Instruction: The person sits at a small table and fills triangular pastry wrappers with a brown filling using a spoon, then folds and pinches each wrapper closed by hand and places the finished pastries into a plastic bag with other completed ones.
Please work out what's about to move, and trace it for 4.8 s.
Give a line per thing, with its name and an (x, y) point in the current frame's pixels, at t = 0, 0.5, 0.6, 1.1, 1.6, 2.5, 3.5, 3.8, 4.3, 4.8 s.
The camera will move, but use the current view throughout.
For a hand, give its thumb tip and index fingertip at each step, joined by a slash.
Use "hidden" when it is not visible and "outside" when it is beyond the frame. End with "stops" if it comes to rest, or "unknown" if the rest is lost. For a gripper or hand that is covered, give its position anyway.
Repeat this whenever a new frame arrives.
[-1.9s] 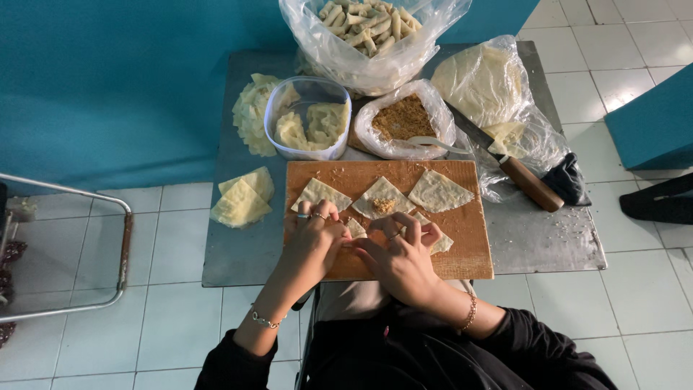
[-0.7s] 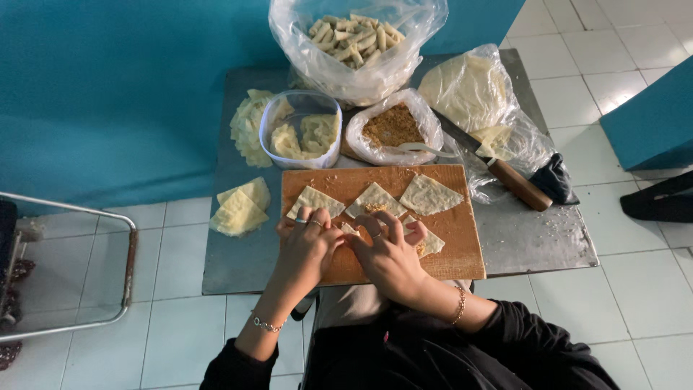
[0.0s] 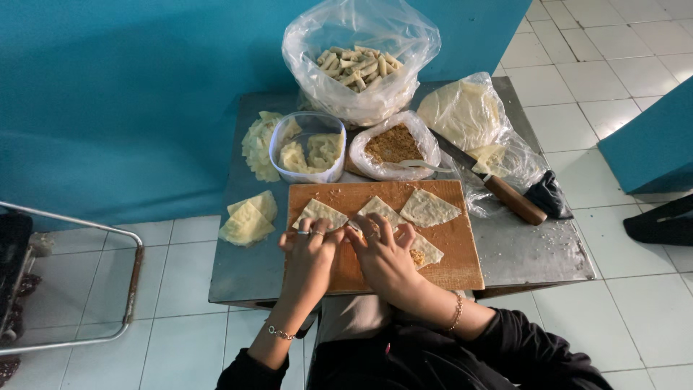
filled pastry wrapper: (349, 229) (349, 234) (349, 232) (404, 28) hidden hidden hidden hidden hidden hidden
left hand: (332, 248)/(342, 233) (340, 243)/(344, 227) (342, 239)/(344, 228) (358, 225)/(351, 214) (351, 223)/(351, 222) (377, 225)/(374, 198) (364, 230)/(380, 216) (373, 228)/(370, 221) (361, 225)/(368, 222) (374, 235)/(369, 230)
right hand: (366, 253)/(349, 226) (362, 239)/(351, 227) (362, 235)/(351, 217) (411, 62)/(417, 40) (404, 230)/(409, 222) (388, 229)/(392, 197) (381, 242)/(383, 189) (380, 235)/(381, 192) (382, 229)/(382, 222) (401, 225)/(402, 216)

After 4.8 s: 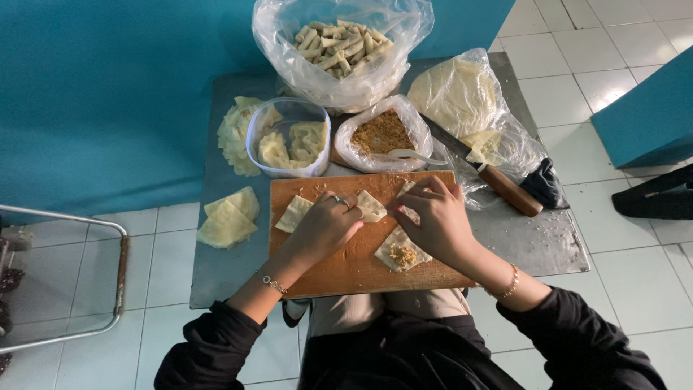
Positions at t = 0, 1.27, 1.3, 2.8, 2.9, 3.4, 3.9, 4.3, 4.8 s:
filled pastry wrapper: (369, 207) (364, 203) (364, 203) (363, 200) (363, 199) (364, 198) (363, 195) (363, 190) (364, 183)
left hand: (364, 226)/(359, 220) (362, 224)/(360, 215) (362, 224)/(359, 214) (362, 215)/(358, 205) (365, 214)/(361, 203) (362, 207)/(358, 202) (348, 202)/(356, 193) (351, 197)/(354, 189) (349, 196)/(351, 181)
right hand: (392, 215)/(392, 205) (376, 216)/(372, 210) (377, 216)/(373, 210) (368, 220)/(370, 209) (367, 217)/(370, 207) (378, 214)/(369, 202) (376, 209)/(367, 193) (378, 206)/(363, 187) (370, 188)/(362, 177)

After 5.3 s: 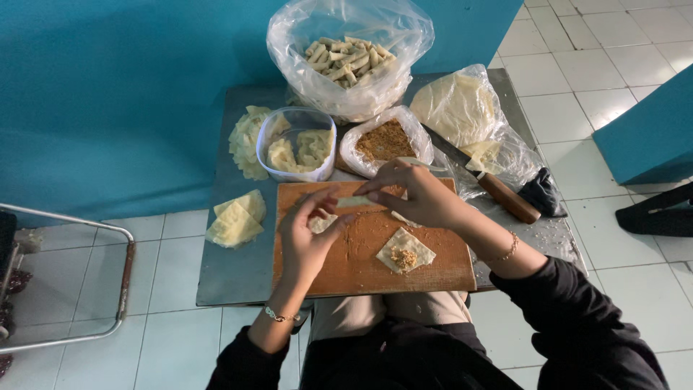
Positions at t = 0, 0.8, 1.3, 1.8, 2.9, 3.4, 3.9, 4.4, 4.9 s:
filled pastry wrapper: (355, 202) (363, 74) hidden hidden hidden hidden hidden hidden hidden
left hand: (351, 218)/(339, 190) (361, 233)/(354, 225) (380, 265)/(375, 260) (387, 253)/(388, 244) (385, 266)/(405, 248) (387, 270)/(401, 254) (394, 253)/(401, 250) (390, 251)/(392, 248) (387, 266)/(396, 252)
right hand: (369, 199)/(359, 192) (381, 84)/(374, 65) (433, 265)/(437, 249) (418, 260)/(425, 247) (409, 278)/(420, 256) (410, 267)/(414, 260) (410, 261)/(411, 249) (411, 267)/(405, 254) (405, 264)/(405, 253)

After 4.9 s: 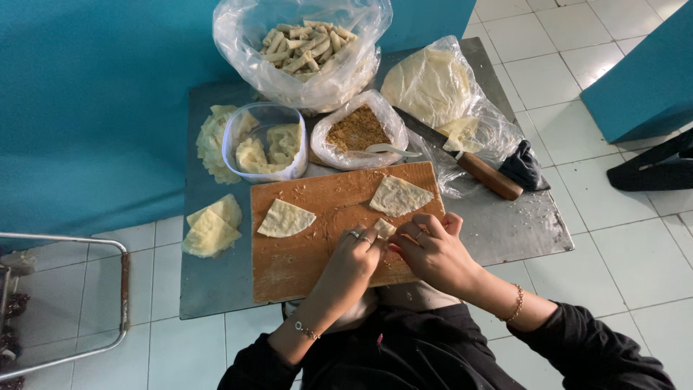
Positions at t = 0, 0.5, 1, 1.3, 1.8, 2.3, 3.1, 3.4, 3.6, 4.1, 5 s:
filled pastry wrapper: (384, 232) (383, 229) (383, 228) (385, 226) (384, 225) (382, 224) (375, 215) (376, 202) (433, 134) hidden hidden
triangular pastry wrapper: (285, 219) (285, 219) (285, 219) (285, 219) (285, 219) (285, 219) (285, 219) (285, 219) (285, 219) (289, 218) (346, 220)
white plastic spoon: (390, 149) (390, 149) (390, 149) (390, 149) (390, 149) (390, 149) (390, 149) (390, 149) (390, 149) (389, 142) (387, 131)
left hand: (376, 255)/(384, 239) (386, 241)/(383, 236) (373, 250)/(383, 225) (376, 245)/(387, 226) (368, 243)/(380, 228) (365, 237)/(382, 224) (366, 223)/(369, 210) (313, 216)/(308, 203) (276, 221)/(269, 215) (279, 228)/(270, 228) (332, 220)/(329, 209)
right hand: (395, 250)/(393, 240) (390, 249)/(390, 238) (400, 245)/(389, 235) (396, 246)/(390, 232) (392, 243)/(388, 229) (400, 236)/(387, 223) (391, 223)/(380, 211) (385, 206)/(376, 190) (453, 137)/(462, 130) (339, 144)/(332, 135) (403, 130)/(400, 127)

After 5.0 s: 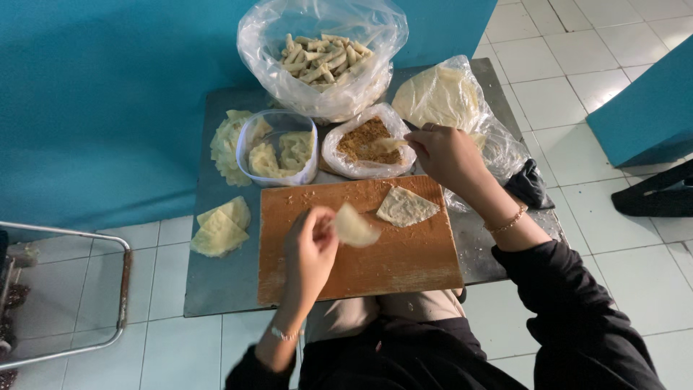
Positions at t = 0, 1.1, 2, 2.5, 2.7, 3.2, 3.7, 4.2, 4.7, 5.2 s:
triangular pastry wrapper: (354, 226) (335, 245) stops
white plastic spoon: (395, 143) (367, 206) (358, 228) (359, 230) (359, 229) (358, 228) (359, 231) (361, 230) (429, 204) (426, 209)
left hand: (337, 228)/(335, 216) (320, 250)/(320, 238) (326, 265)/(333, 243) (353, 260)/(317, 230) (348, 254)/(312, 225) (348, 260)/(312, 228) (333, 261)/(325, 252) (331, 253)/(335, 238) (323, 256)/(302, 227) (325, 258)/(306, 231)
right hand: (411, 143)/(408, 140) (397, 196)/(388, 189) (381, 224)/(372, 218) (385, 227)/(372, 219) (385, 227)/(372, 218) (386, 226)/(373, 217) (384, 227)/(373, 218) (386, 223)/(379, 217) (464, 205)/(456, 197) (463, 216)/(454, 206)

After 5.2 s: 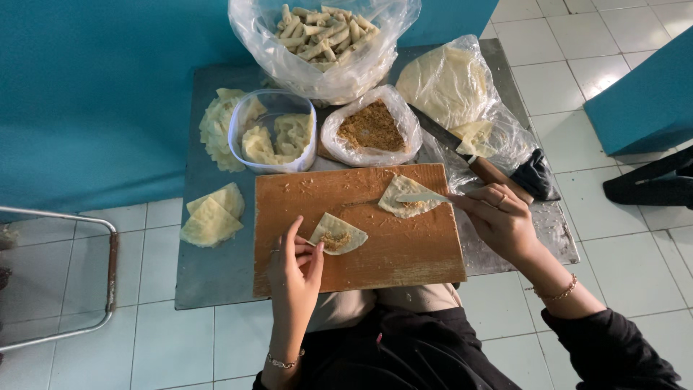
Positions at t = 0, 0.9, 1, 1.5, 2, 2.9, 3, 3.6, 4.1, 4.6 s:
white plastic spoon: (426, 197) (417, 150) (396, 143) (383, 142) stops
left hand: (322, 246)/(302, 218) (319, 243)/(309, 223) (321, 241)/(310, 222) (327, 235)/(322, 213) (330, 238)/(331, 215) (323, 249)/(340, 224) (325, 247)/(341, 223) (334, 246)/(335, 229) (334, 248)/(334, 240) (332, 246)/(330, 242)
right hand: (464, 205)/(455, 195) (458, 154)/(453, 144) (435, 167)/(432, 149) (366, 237)/(369, 225) (363, 234)/(361, 207) (352, 252)/(339, 201) (353, 250)/(338, 203) (353, 248)/(339, 207) (356, 253)/(342, 212) (360, 253)/(333, 236)

